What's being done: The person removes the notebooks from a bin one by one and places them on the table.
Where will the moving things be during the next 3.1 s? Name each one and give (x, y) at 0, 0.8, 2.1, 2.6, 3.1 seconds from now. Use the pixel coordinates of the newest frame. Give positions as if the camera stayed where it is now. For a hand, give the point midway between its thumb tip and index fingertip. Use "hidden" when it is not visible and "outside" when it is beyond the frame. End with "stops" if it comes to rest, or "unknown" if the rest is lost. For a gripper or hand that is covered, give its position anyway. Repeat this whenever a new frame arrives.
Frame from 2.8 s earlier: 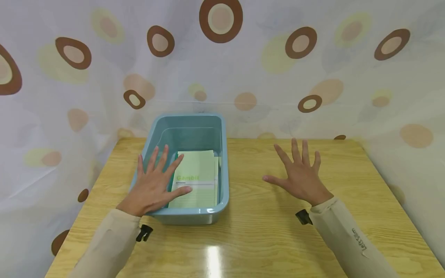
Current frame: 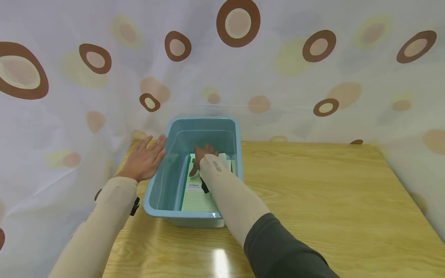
light green notebook: (202, 184) (203, 183) (199, 175) (205, 155) (220, 107)
right hand: (198, 159) (202, 168) (195, 152) (192, 133) (213, 78)

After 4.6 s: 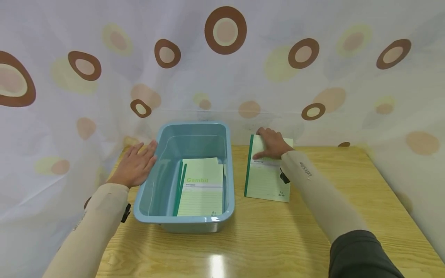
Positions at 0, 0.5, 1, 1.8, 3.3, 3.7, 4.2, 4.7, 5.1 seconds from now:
light green notebook: (269, 168) (263, 174) (260, 177) stops
right hand: (258, 147) (252, 153) (247, 158) (249, 158) (194, 135) (193, 147) (194, 161) (196, 170) (197, 170)

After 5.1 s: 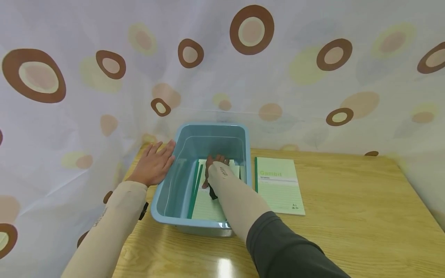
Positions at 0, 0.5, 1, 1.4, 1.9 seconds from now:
light green notebook: (211, 191) (211, 189) (210, 182) (212, 165) (225, 125)
right hand: (213, 171) (210, 167) (200, 159) (198, 145) (214, 98)

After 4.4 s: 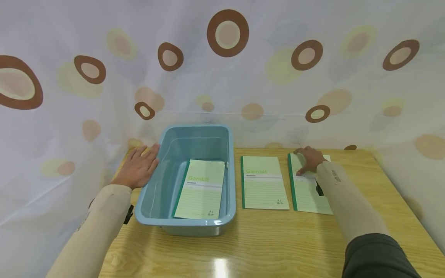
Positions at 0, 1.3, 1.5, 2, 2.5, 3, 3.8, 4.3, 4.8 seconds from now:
light green notebook: (200, 188) (200, 188) (200, 188) (200, 188) (200, 188) (200, 188) (198, 190) (197, 188) (196, 173)
right hand: (297, 163) (218, 128) (203, 130) (196, 151) (201, 162) (202, 172) (201, 172) (198, 169) (191, 152)

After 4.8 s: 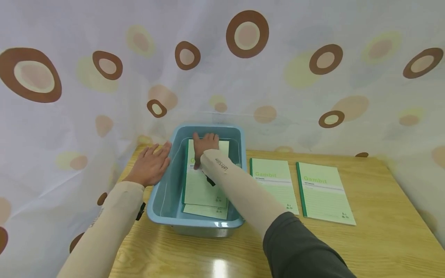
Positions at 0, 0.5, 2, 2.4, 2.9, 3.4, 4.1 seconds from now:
light green notebook: (206, 174) (211, 154) (294, 214) (284, 242) (280, 252) stops
right hand: (201, 152) (202, 128) (279, 181) (269, 206) (265, 221) (267, 213) (260, 161)

